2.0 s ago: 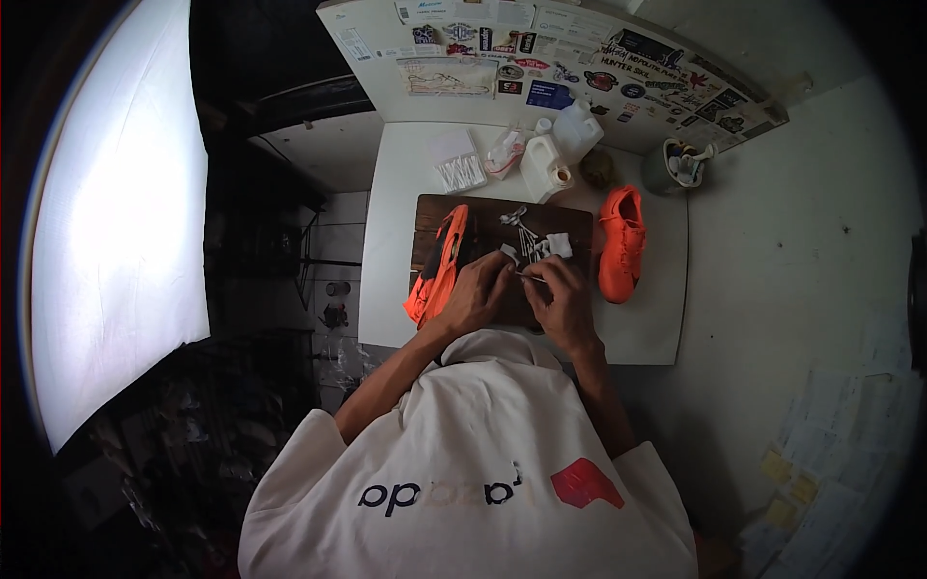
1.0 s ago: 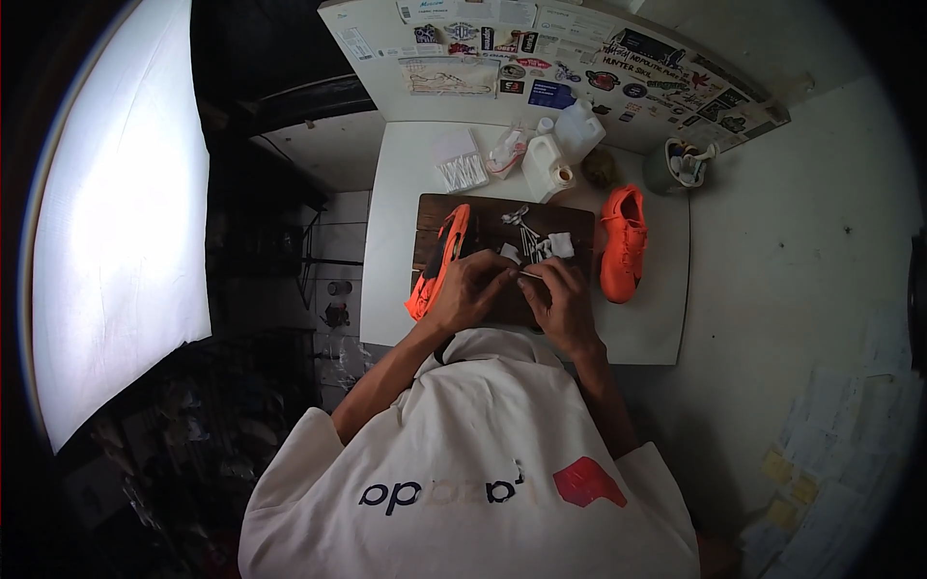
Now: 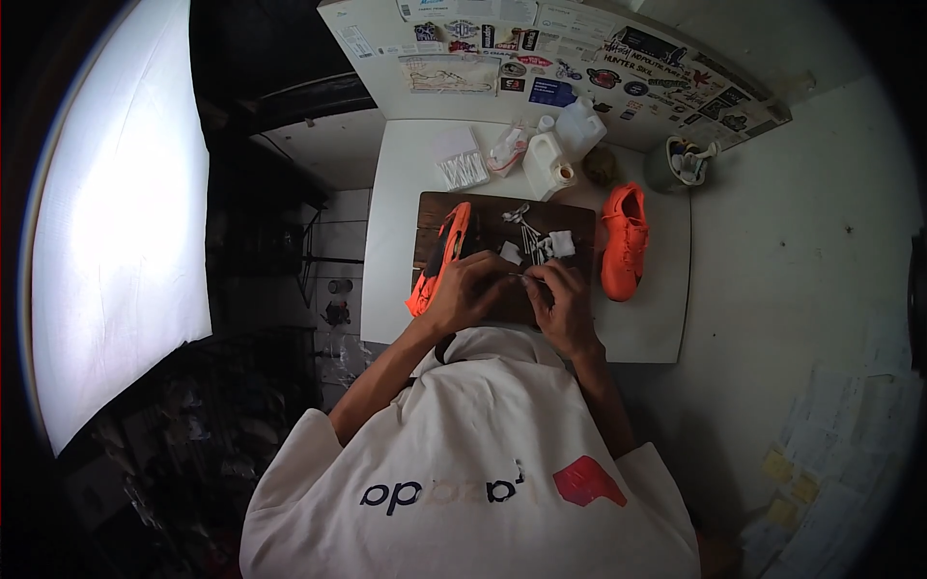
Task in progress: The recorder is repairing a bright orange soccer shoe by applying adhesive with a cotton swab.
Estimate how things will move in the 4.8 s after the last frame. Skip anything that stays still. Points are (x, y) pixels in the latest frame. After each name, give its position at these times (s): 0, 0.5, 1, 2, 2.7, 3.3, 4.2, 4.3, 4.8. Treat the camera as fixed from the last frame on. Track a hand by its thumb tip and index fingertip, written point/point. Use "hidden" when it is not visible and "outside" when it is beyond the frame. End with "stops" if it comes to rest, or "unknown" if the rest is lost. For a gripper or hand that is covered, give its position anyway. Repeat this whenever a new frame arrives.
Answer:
white cotton swab: (527, 276) (536, 278) (536, 270) (533, 271) (533, 275) (537, 276) (577, 255) (584, 244) (596, 201)
left hand: (509, 280)/(513, 270) (514, 274)/(514, 269) (519, 274)/(517, 272) (510, 264)/(515, 243) (517, 280)/(519, 272) (519, 276)/(521, 272) (541, 237)/(524, 180) (544, 219)/(527, 155) (560, 200)/(542, 130)
right hand: (525, 281)/(531, 276) (530, 282)/(536, 275) (534, 277)/(540, 273) (540, 277)/(545, 274) (537, 281)/(542, 275) (535, 282)/(542, 274) (577, 262)/(578, 253) (586, 253)/(587, 243) (601, 214)/(605, 207)

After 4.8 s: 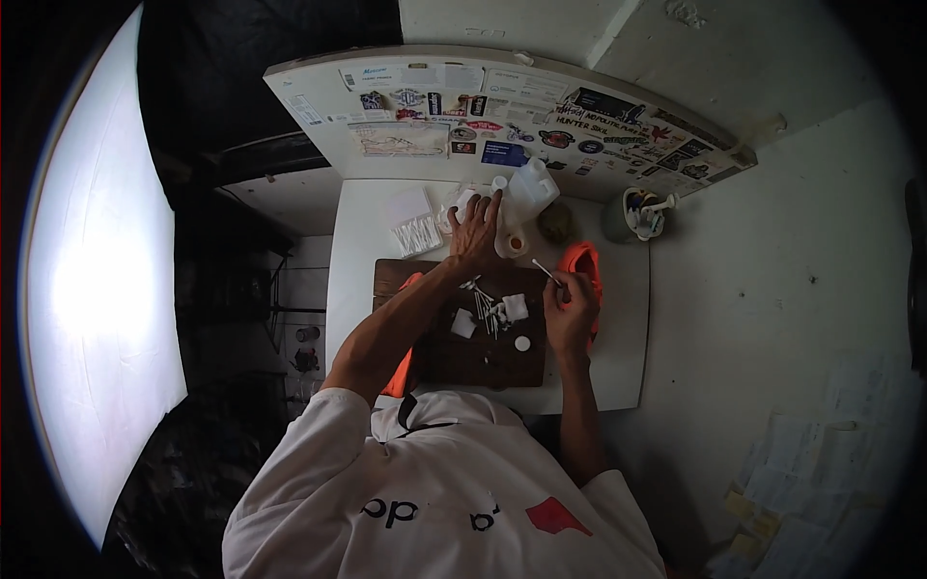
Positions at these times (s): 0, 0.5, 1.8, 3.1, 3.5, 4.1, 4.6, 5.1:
orange soccer shoe with dark patches: (403, 333) (403, 333) (403, 333) (406, 364) (408, 383) stops
white cotton swab: (546, 271) (532, 278) (525, 255) (513, 352) (500, 384) (515, 371) (515, 369) (499, 386)
open white plastic adhesive jug: (510, 229) (512, 245) (505, 232) (483, 250) stops
left hand: (514, 262)/(495, 192) (525, 285)/(525, 225) (507, 253)/(502, 191) (432, 312)/(437, 299) (432, 340)/(441, 320) (437, 346)/(441, 324) stops
right hand: (552, 283)/(555, 276) (528, 286)/(534, 284) (531, 268)/(532, 259) (510, 355)/(508, 348) (493, 385)/(495, 380) (504, 372)/(511, 362) (507, 366)/(510, 363) (492, 385)/(496, 378)

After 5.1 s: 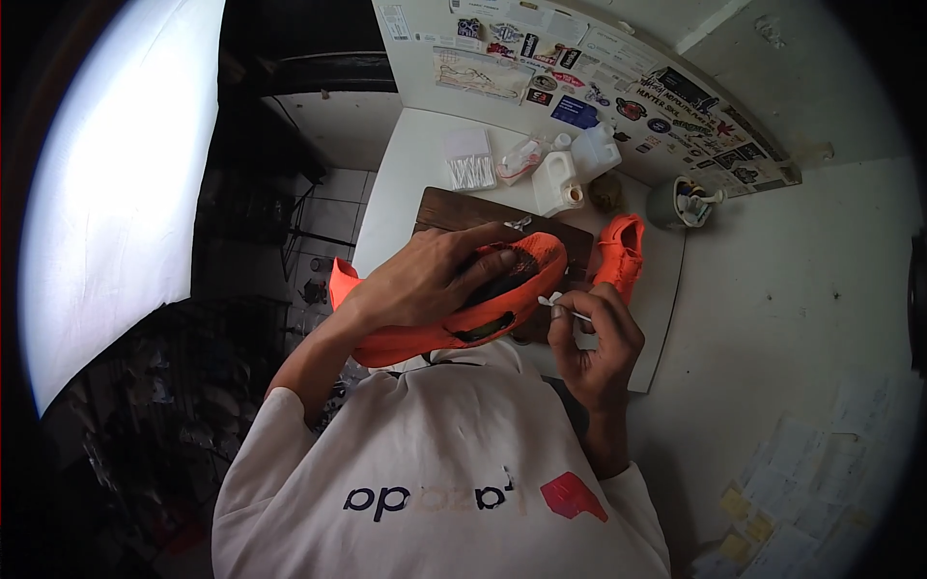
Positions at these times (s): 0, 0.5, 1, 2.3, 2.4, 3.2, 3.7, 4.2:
orange soccer shoe with dark patches: (458, 300) (455, 303) (457, 302) (458, 303) (457, 302) (468, 309) stops
white cotton swab: (565, 310) (579, 295) (556, 314) (563, 308) (555, 313) (596, 308) (602, 295) (596, 298)
right hand: (557, 307)/(564, 301) (569, 295)/(576, 289) (550, 313)/(556, 309) (551, 316)/(555, 306) (543, 318)/(548, 309) (583, 306)/(589, 298) (592, 293)/(596, 287) (583, 296)/(589, 289)

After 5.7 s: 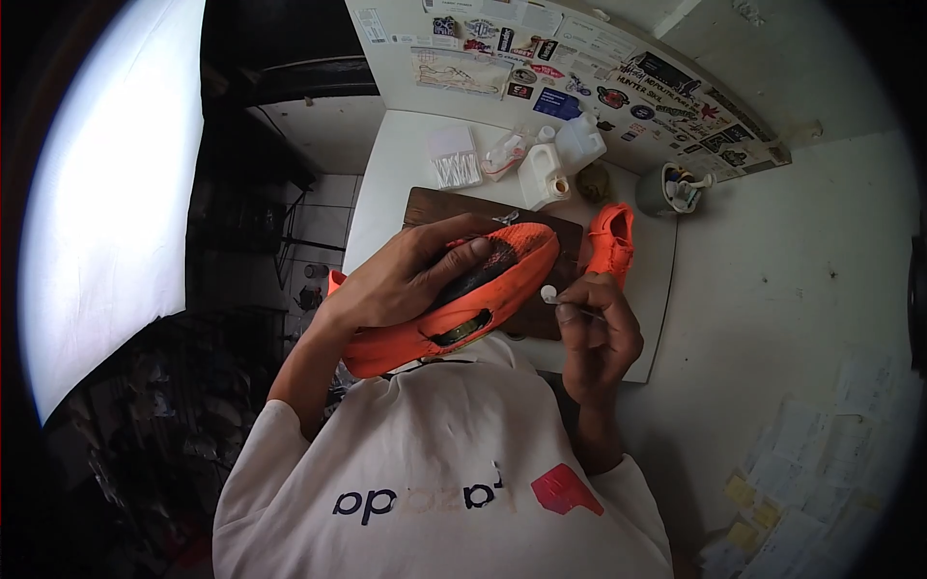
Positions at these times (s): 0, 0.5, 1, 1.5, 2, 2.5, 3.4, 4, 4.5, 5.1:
white cotton swab: (577, 308) (587, 282) (576, 294) (572, 295) (550, 314) (570, 299) (569, 307) (563, 305) stops
right hand: (556, 306)/(559, 298) (577, 280)/(580, 273) (566, 288)/(570, 283) (557, 295)/(562, 289) (546, 306)/(551, 301) (563, 290)/(567, 288) (557, 296)/(566, 293) (553, 295)/(563, 291) (556, 290)/(565, 287) (549, 293)/(558, 291)

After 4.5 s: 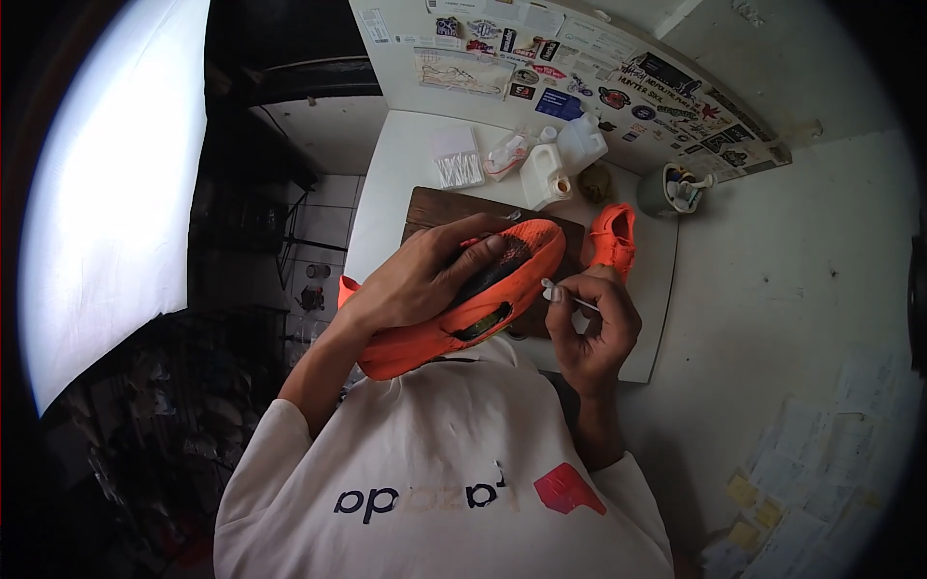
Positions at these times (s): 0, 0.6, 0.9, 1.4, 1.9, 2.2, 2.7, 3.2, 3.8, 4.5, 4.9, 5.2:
white cotton swab: (569, 295) (564, 300) (559, 305) (578, 295) (564, 304) (562, 306) (593, 274) (585, 281) (590, 284) (585, 283) (578, 290) (562, 301)
right hand: (558, 286)/(567, 284) (551, 290)/(560, 288) (549, 295)/(559, 296) (558, 287)/(568, 286) (549, 296)/(559, 295) (547, 297)/(556, 298) (596, 274)/(592, 276) (578, 280)/(572, 284) (575, 280)/(580, 270) (571, 276)/(574, 275) (564, 283)/(569, 280) (552, 292)/(556, 285)

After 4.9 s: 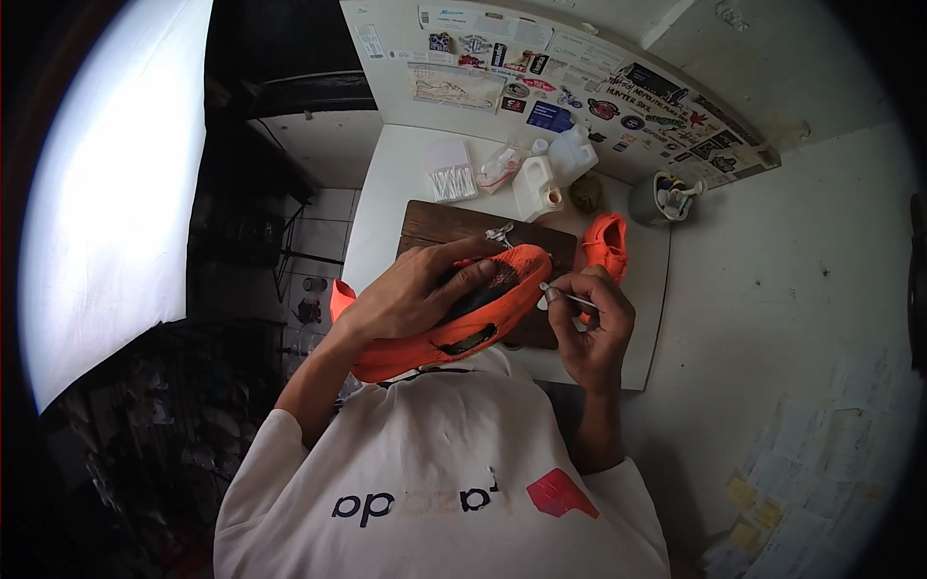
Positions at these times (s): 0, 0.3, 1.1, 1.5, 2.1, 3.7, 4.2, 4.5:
orange soccer shoe with dark patches: (450, 314) (454, 311) (450, 276) (444, 264) (490, 211) stops
white cotton swab: (568, 297) (553, 308) (555, 275) (557, 271) (567, 226) (562, 214) (553, 238) (525, 289)
left hand: (495, 265)/(498, 253) (495, 263)/(495, 252) (443, 242)/(447, 241) (434, 238)/(435, 231) (540, 219)/(542, 149) (545, 217)/(549, 156) (510, 241)/(515, 214) (480, 289)/(485, 277)
right hand: (554, 291)/(559, 287) (543, 299)/(547, 292) (558, 275)/(551, 275) (557, 273)/(552, 269) (574, 233)/(571, 228) (566, 225)/(569, 221) (559, 246)/(556, 245) (526, 293)/(525, 291)

